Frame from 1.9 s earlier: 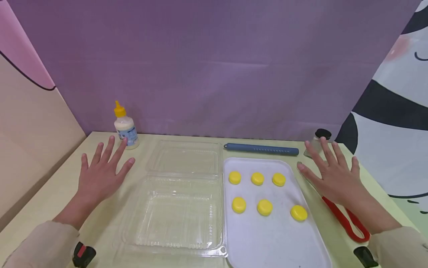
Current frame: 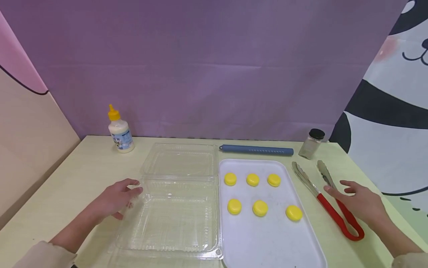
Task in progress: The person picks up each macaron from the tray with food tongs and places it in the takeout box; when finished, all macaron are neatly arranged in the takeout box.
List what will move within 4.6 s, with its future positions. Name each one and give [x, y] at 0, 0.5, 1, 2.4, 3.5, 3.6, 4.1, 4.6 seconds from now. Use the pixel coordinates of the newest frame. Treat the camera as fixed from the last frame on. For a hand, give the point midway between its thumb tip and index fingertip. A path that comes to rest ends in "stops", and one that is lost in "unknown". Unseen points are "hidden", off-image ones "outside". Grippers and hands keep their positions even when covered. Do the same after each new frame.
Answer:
metal tongs with red handle: [328, 196] [329, 196] [327, 195] [334, 187] [342, 177] [343, 181] [344, 203] [343, 215]
right hand: [338, 185] [333, 191] [330, 194] [336, 181] [344, 178] [345, 180] [344, 198] [338, 211]

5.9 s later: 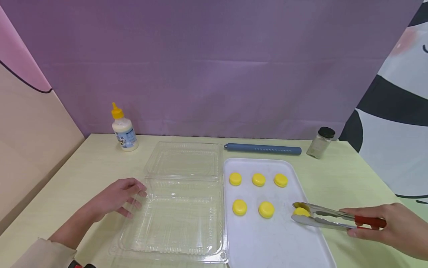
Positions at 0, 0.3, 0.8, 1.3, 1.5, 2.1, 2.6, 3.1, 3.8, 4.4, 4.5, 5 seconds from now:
metal tongs with red handle: [354, 223] [352, 218] [340, 201] [322, 180] [307, 170] [247, 161] [211, 172] [195, 188] [190, 194] [190, 196] [190, 196] [196, 189]
yellow macaron: [302, 214] [299, 208] [289, 193] [272, 174] [258, 166] [203, 164] [171, 178] [159, 195] [157, 201] [157, 203] stops
right hand: [347, 218] [344, 213] [336, 200] [318, 180] [304, 172] [244, 164] [212, 175] [197, 189] [192, 195] [192, 197] [192, 197] [197, 189]

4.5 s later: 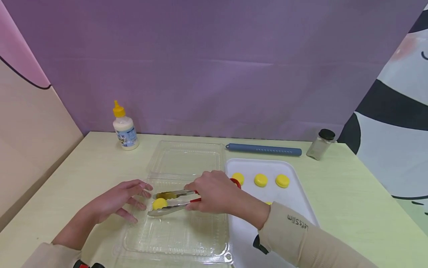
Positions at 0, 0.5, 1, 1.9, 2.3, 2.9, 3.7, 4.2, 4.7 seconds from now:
metal tongs with red handle: [194, 197] [200, 189] [218, 181] [273, 176] [297, 184] [320, 203] [317, 217] stops
right hand: [196, 198] [201, 190] [218, 180] [272, 176] [296, 183] [317, 202] [313, 216] stops

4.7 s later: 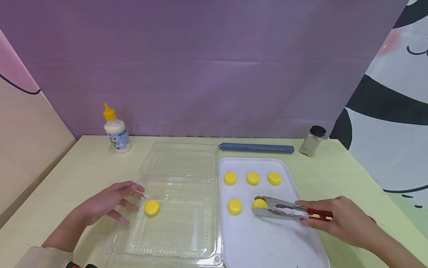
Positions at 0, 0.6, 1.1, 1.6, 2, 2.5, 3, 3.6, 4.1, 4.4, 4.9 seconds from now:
metal tongs with red handle: [308, 214] [310, 189] [285, 164] [237, 168] [217, 180] [210, 189] [209, 192] [211, 193] [218, 189] [231, 183] [257, 182]
yellow macaron: [259, 205] [260, 177] [233, 159] [192, 174] [177, 192] [174, 203] [175, 205] stops
right hand: [304, 213] [307, 188] [283, 167] [236, 172] [218, 183] [213, 192] [212, 195] [213, 195] [219, 189] [229, 182] [257, 180]

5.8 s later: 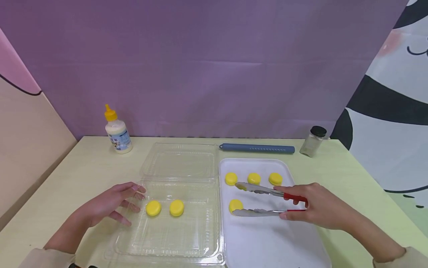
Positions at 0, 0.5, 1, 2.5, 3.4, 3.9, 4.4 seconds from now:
metal tongs with red handle: [285, 203] [281, 210] [283, 213] [269, 172] [235, 184] [227, 188] [225, 190]
yellow macaron: [236, 207] [236, 207] [236, 207] [216, 172] [196, 199] [195, 203] [197, 206]
right hand: [283, 201] [278, 208] [281, 212] [267, 174] [235, 190] [232, 195] [230, 196]

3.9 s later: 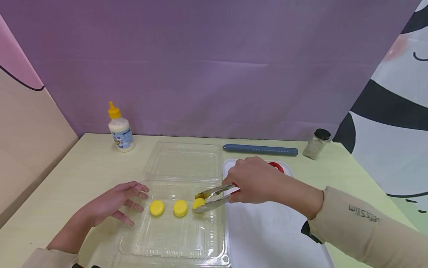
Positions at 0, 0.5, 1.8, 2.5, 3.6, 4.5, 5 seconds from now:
metal tongs with red handle: [231, 189] [230, 191] [272, 184] [305, 185] [318, 195] [322, 197] [322, 188]
yellow macaron: [280, 181] [280, 181] [280, 181] [280, 181] [280, 181] [281, 180] [278, 172]
right hand: [236, 196] [235, 197] [270, 183] [303, 183] [314, 191] [318, 195] [318, 186]

